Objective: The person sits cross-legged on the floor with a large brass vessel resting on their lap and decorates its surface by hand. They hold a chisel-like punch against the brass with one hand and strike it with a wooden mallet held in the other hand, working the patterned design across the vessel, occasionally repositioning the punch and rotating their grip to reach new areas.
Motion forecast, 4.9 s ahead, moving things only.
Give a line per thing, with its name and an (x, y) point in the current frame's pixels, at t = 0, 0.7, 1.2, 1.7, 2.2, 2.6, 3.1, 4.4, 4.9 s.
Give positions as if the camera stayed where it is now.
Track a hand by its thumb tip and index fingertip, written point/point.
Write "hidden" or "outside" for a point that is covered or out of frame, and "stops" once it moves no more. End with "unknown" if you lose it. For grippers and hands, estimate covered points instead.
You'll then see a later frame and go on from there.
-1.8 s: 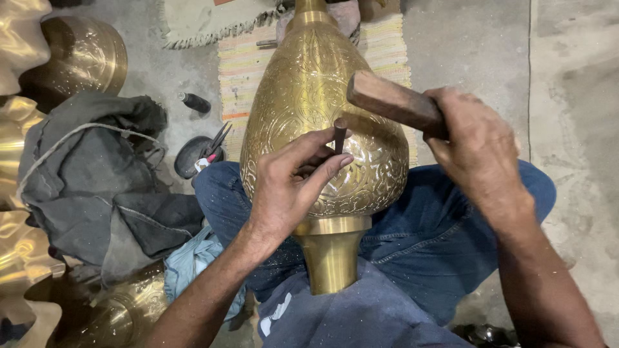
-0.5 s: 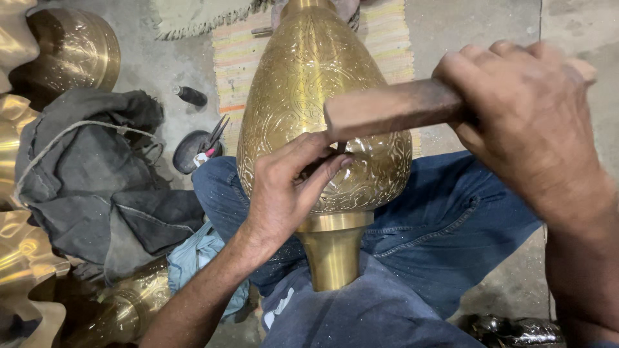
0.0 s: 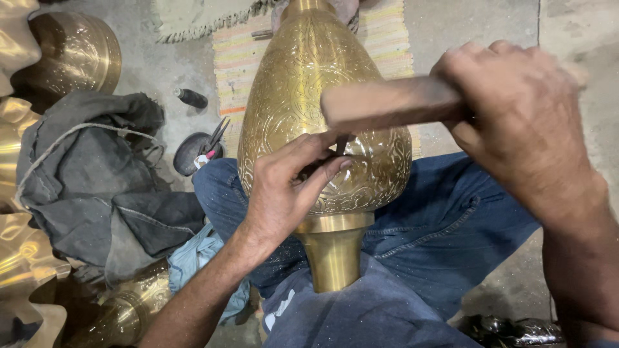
wooden block mallet: (437, 99) (443, 90) (420, 104) (437, 89) (443, 81) (438, 87) (426, 103) (431, 100) (437, 86)
right hand: (443, 101)/(454, 75) (431, 114)/(448, 90) (418, 103)/(424, 87) (454, 89)/(458, 74) (430, 105)/(445, 77) (424, 110)/(441, 82) (434, 116)/(442, 87) (441, 102)/(453, 82) (426, 107)/(439, 79)

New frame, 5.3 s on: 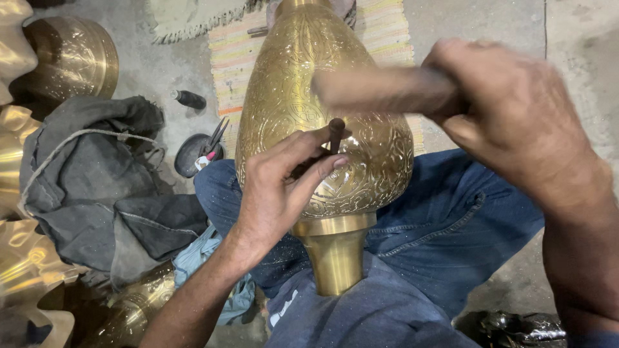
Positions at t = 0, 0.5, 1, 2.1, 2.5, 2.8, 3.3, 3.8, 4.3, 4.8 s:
dark metal punch: (336, 138) (343, 139) (346, 139) (345, 138) (347, 135) (347, 132) (347, 137) (189, 142) (220, 141) (217, 117)
wooden block mallet: (427, 92) (443, 84) (457, 76) (439, 95) (436, 97) (437, 92) (442, 90) (420, 109) (462, 132) (443, 154)
left hand: (339, 166)/(335, 136) (344, 164)/(339, 132) (347, 164)/(343, 134) (346, 161)/(345, 133) (348, 160)/(342, 131) (346, 162)/(343, 129) (348, 164)/(343, 132) (183, 126)/(179, 119) (208, 124)/(208, 112) (215, 111)/(214, 98)
right hand: (429, 103)/(442, 74) (442, 105)/(457, 74) (438, 105)/(454, 90) (443, 101)/(454, 83) (449, 105)/(461, 83) (447, 100)/(453, 71) (439, 109)/(447, 80) (395, 136)/(418, 108) (420, 137)/(424, 104) (422, 142)/(415, 125)

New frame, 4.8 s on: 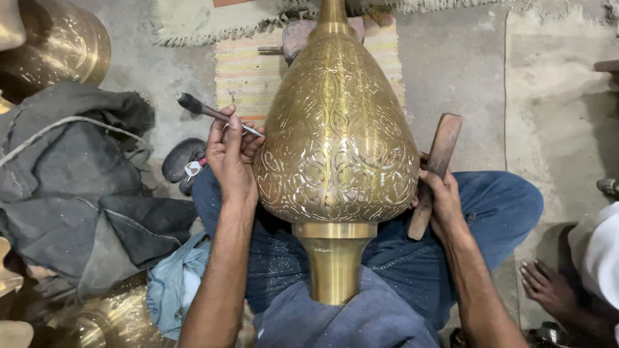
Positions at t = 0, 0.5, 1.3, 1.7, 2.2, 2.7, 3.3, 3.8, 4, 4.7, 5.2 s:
dark metal punch: (232, 121) (361, 143) (370, 145) (371, 149) (373, 148) (372, 148) (371, 148) (371, 148) (370, 154) (368, 151) (368, 149)
wooden block mallet: (434, 176) (430, 154) (458, 132) (463, 142) (471, 128) (465, 128) (467, 121) (452, 137) (451, 141) (450, 140) (464, 124)
left hand: (233, 114)/(231, 102) (356, 169)/(358, 137) (360, 170)/(366, 148) (361, 170)/(368, 143) (360, 173)/(369, 148) (361, 173)/(368, 148) (356, 173)/(366, 150) (356, 172)/(369, 145) (354, 173)/(365, 148) stops
right hand: (418, 164)/(410, 150) (432, 176)/(440, 143) (454, 140)/(464, 112) (459, 150)/(475, 132) (466, 143)/(474, 129) (459, 155)/(456, 130) (436, 148)/(457, 127) (457, 153)/(470, 126) (448, 155)/(463, 129) (450, 144)/(466, 132) (434, 144)/(454, 126)

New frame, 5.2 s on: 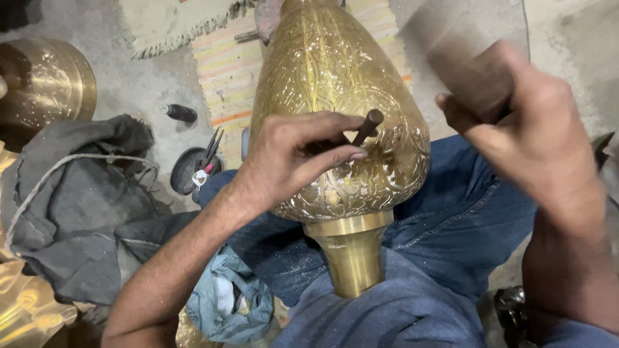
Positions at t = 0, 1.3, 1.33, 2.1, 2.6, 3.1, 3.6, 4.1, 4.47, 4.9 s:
wooden block mallet: (474, 79) (498, 72) (465, 92) (470, 95) (529, 66) (464, 111) (502, 101) (500, 107) (445, 121) (467, 109)
right hand: (440, 110)/(462, 84) (452, 105)/(481, 70) (456, 104)/(478, 73) (464, 112)/(470, 89) (464, 100)/(478, 88) (471, 97)/(493, 88) (466, 112)/(491, 102) (461, 135)/(480, 111) (444, 132)/(440, 92) (466, 107)/(479, 96)

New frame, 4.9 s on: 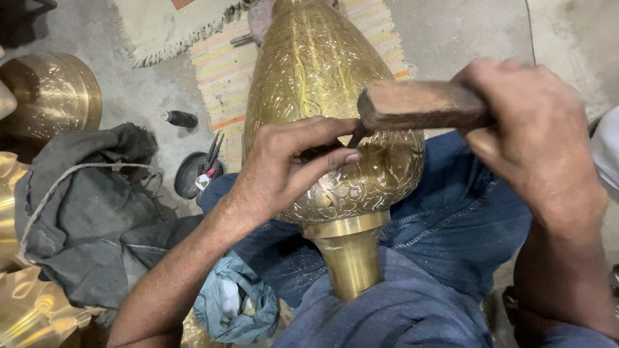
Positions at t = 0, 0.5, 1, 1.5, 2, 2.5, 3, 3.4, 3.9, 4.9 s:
dark metal punch: (357, 137) (361, 137) (369, 134) (370, 135) (371, 137) (366, 140) (358, 130) (358, 127) (363, 128) (361, 136)
wooden block mallet: (459, 105) (461, 111) (484, 105) (495, 105) (460, 125) (458, 124) (526, 62) (514, 53) (501, 81) (458, 121)
left hand: (352, 162)/(358, 132) (353, 160)/(359, 131) (354, 162)/(364, 134) (354, 163)/(367, 135) (356, 164)/(372, 132) (351, 163)/(365, 139) (347, 158)/(354, 130) (352, 157)/(359, 123) stops
right hand: (459, 103)/(471, 91) (462, 125)/(471, 103) (454, 122)/(475, 105) (458, 129)/(483, 113) (476, 141)/(472, 123) (466, 141)/(473, 107) (455, 87)/(474, 76) (455, 86)/(474, 77) (454, 113)/(474, 93) (468, 127)/(471, 106)

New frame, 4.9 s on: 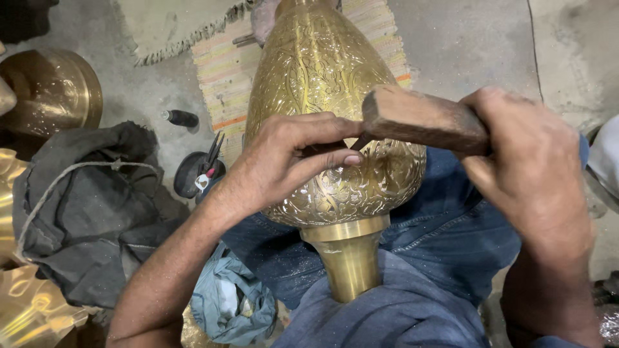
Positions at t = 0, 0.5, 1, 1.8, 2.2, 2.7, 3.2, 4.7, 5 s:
dark metal punch: (362, 141) (363, 134) (362, 135) (366, 134) (363, 140) (370, 137) (372, 138) (358, 136) (362, 128)
wooden block mallet: (459, 128) (464, 123) (511, 91) (490, 107) (461, 126) (467, 120) (499, 100) (468, 116) (475, 96)
right hand: (469, 134)/(473, 114) (465, 136)/(478, 109) (463, 95)/(496, 81) (467, 129)/(467, 112) (465, 136)/(474, 113) (473, 142)/(472, 105) (443, 135)/(459, 125) (474, 133)/(476, 100) (481, 129)/(469, 98)

